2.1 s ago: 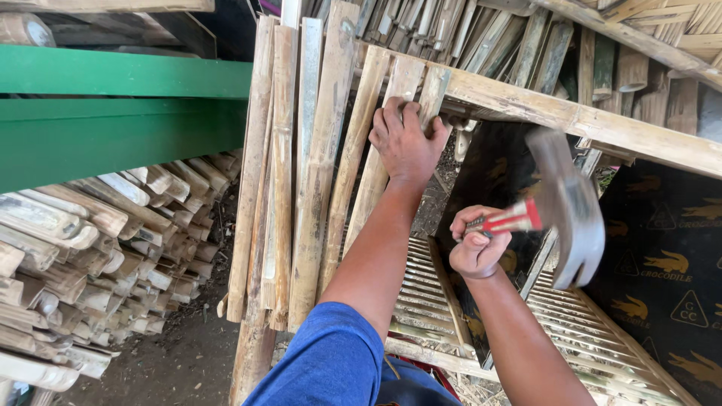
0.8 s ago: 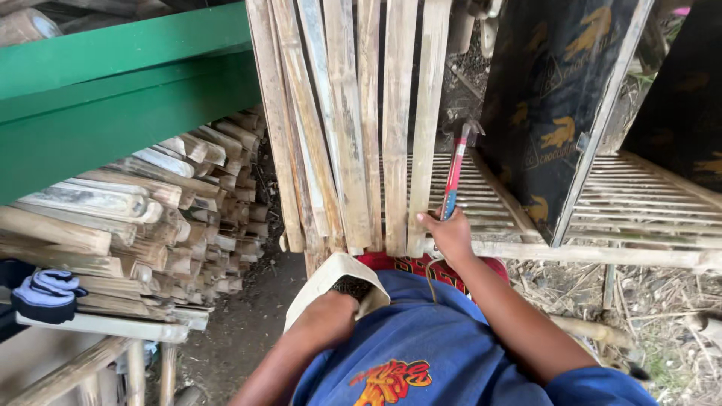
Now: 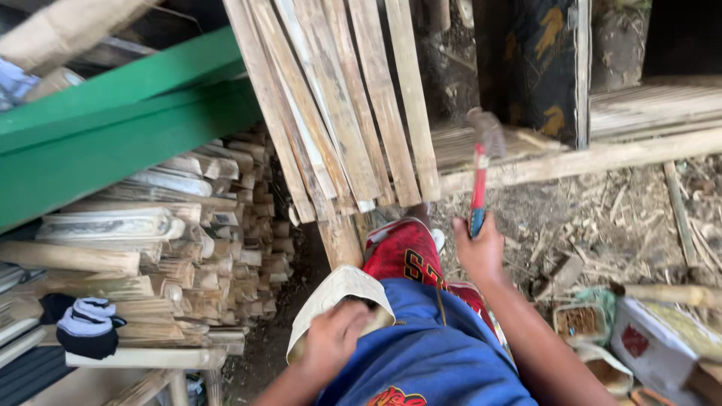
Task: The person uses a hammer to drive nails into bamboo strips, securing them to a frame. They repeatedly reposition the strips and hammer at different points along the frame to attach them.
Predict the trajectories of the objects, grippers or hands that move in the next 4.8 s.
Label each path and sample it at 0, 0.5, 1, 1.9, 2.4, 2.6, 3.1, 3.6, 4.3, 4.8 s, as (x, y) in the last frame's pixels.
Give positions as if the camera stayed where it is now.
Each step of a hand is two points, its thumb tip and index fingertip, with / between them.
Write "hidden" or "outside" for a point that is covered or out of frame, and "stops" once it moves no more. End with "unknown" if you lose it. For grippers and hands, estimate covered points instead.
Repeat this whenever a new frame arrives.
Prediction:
claw hammer with red and blue handle: (481, 175) (465, 259) (456, 257) (457, 279) (469, 250) (476, 281) (488, 280) (473, 257) (496, 256) (506, 259)
wide tan bamboo strip: (335, 85) (335, 85) (335, 85) (335, 85) (335, 85) (335, 85) (335, 85) (335, 85) (428, 19) (431, 33)
left hand: (365, 315)/(364, 308) (437, 204)/(442, 198) (434, 210)/(439, 203) (455, 154)/(428, 159) (455, 154)/(429, 160) (451, 155)/(428, 161) (450, 158)/(429, 162) (382, 150)/(358, 134) (475, 140)/(443, 120) (461, 137)/(468, 103)
right hand: (457, 219)/(471, 219) (458, 297)/(464, 300) (455, 301)/(456, 300) (462, 315)/(465, 310) (464, 285)/(460, 285) (464, 297)/(459, 283) (480, 289)/(480, 269) (477, 292)/(484, 300) (496, 293)/(496, 302) (501, 294)/(499, 305)

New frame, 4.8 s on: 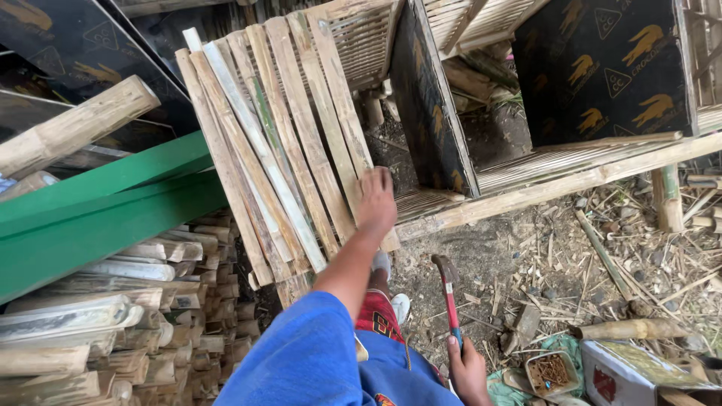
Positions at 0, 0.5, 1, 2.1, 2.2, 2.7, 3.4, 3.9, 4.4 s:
claw hammer with red and blue handle: (450, 302) (464, 305) (456, 283) (411, 139) (396, 115) (354, 53) (360, 60) (368, 108) (349, 70)
wide tan bamboo strip: (351, 124) (349, 131) (352, 140) stops
left hand: (382, 197)/(382, 170) (386, 199)/(377, 197) (386, 280)/(382, 283) (339, 167)/(340, 167) (320, 105)/(324, 105) (309, 45)/(305, 38) (311, 49)/(298, 43) (324, 67)/(301, 51) (323, 60)/(299, 56)
right hand: (452, 337)/(455, 350) (463, 342)/(464, 360) (460, 322)/(465, 336) (418, 172)/(420, 186) (403, 148)/(405, 163) (349, 79)/(355, 96) (362, 97)/(364, 112) (363, 142)/(373, 149) (353, 103)/(354, 116)

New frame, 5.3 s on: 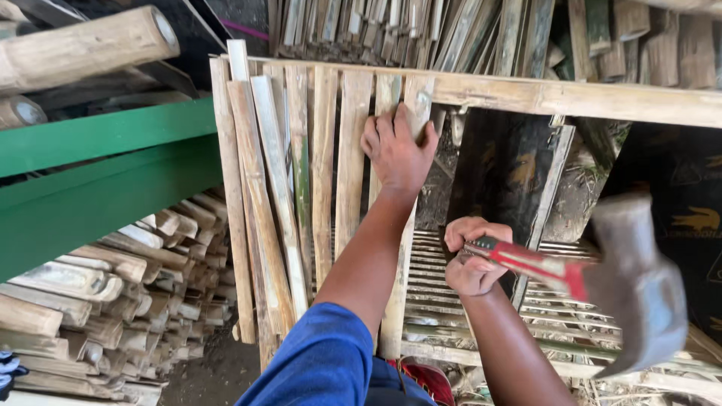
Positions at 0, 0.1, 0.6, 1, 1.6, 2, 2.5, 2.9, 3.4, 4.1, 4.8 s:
claw hammer with red and blue handle: (553, 271) (474, 187) (462, 129) (479, 166) (470, 302) (449, 387) outside (445, 368) (450, 350) (465, 377) (449, 361)
left hand: (428, 133)/(400, 112) (427, 133)/(399, 112) (428, 132)/(399, 109) (426, 133)/(397, 111) (386, 291)/(388, 291) outside outside/(331, 400) outside (447, 326)/(454, 324) (454, 297)/(459, 301) (469, 284)/(447, 276)
right hand: (476, 257)/(472, 231) (450, 225)/(458, 210) (454, 198)/(454, 201) (460, 204)/(452, 209) (464, 344)/(459, 352) outside outside outside (435, 389)/(422, 396) outside/(440, 398) outside

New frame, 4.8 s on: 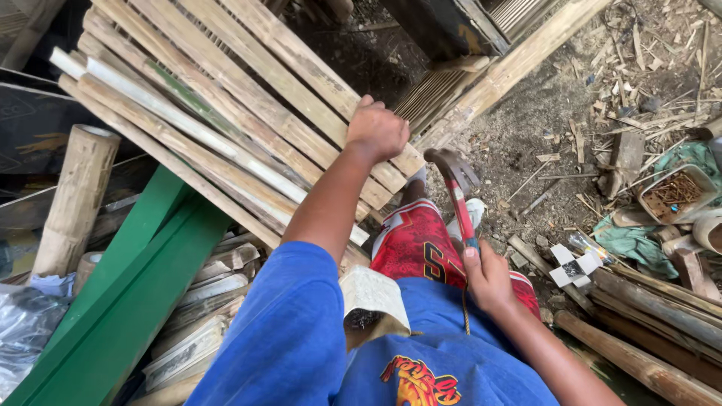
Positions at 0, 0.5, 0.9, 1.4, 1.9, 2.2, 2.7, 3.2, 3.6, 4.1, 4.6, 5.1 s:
claw hammer with red and blue handle: (458, 203) (531, 283) (504, 252) (455, 186) (497, 217) (507, 217) (536, 168) (522, 134) (512, 138) (517, 123) (532, 103) (530, 57)
narrow bamboo strip with one whitish face: (220, 144) (220, 144) (220, 144) (220, 144) (250, 159) (261, 137) (321, 53) (334, 44) (329, 53) (331, 55) (331, 59) (392, 30)
left hand: (407, 125)/(390, 138) (404, 124)/(387, 135) (401, 126)/(384, 139) (398, 117)/(385, 117) (320, 189)/(292, 189) (303, 173)/(301, 160) (371, 114)/(363, 93) (362, 107)/(358, 95) (386, 79)/(381, 95) (384, 71)/(376, 90) (355, 89)/(313, 77) (386, 63)/(369, 47)
right hand: (472, 253)/(473, 259) (480, 262)/(471, 253) (472, 257)/(470, 252) (469, 224)/(475, 226) (514, 262)/(518, 271) (522, 263)/(526, 272) (523, 233)/(532, 229) (514, 198)/(526, 203) (512, 198)/(525, 200) (511, 181)/(525, 189) (525, 167)/(537, 176) (548, 128)/(565, 132)

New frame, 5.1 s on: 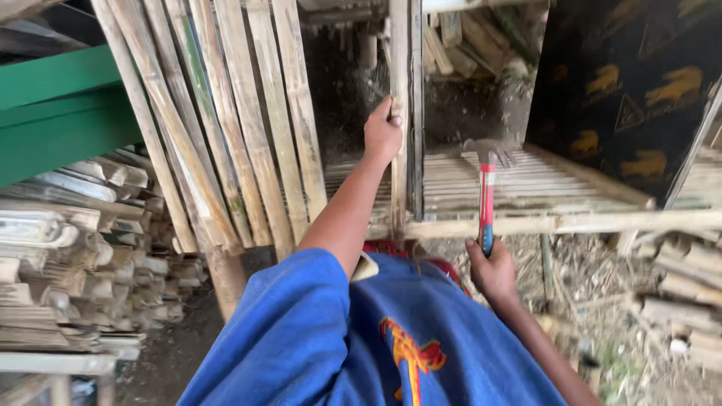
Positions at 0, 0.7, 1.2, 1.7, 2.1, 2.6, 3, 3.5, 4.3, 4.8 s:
claw hammer with red and blue handle: (486, 192) (500, 182) (485, 171) (489, 115) (487, 55) outside outside outside outside outside
narrow bamboo strip with one whitish face: (399, 96) (398, 84) (398, 84) (398, 84) (398, 84) (398, 84) (404, 80) (414, 73) (412, 82) (412, 84)
left hand: (396, 121)/(391, 100) (402, 300)/(402, 297) (383, 286)/(383, 277) (371, 256)/(370, 251) (387, 93)/(391, 80) outside outside outside outside outside/(394, 2)
right hand: (471, 242)/(477, 252) (498, 235)/(506, 241) (488, 226)/(496, 230) (477, 167)/(485, 173) (481, 113)/(489, 115) (476, 27)/(471, 43) (438, 11)/(453, 26) (475, 15)/(479, 31) (473, 36)/(470, 49) (455, 33)/(459, 36)

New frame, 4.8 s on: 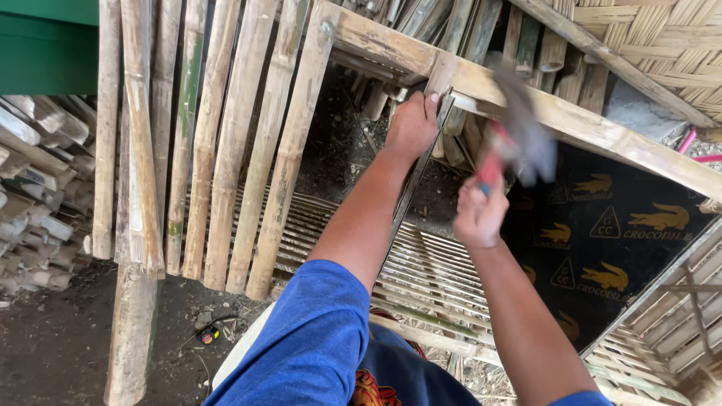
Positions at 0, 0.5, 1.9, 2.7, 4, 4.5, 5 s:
claw hammer with red and blue handle: (499, 152) (481, 131) (429, 391) (417, 377) (406, 379) outside (400, 383)
narrow bamboo strip with one whitish face: (408, 167) (394, 189) (394, 189) (394, 189) (409, 198) (411, 205) (407, 196)
left hand: (432, 94)/(424, 105) (421, 136)/(409, 136) outside (374, 328)/(372, 326) (380, 288)/(378, 282) (380, 291)/(376, 288) (378, 293)/(375, 290)
right hand: (467, 178)/(469, 174) (472, 173)/(472, 185) outside outside outside outside (409, 404)/(409, 397)

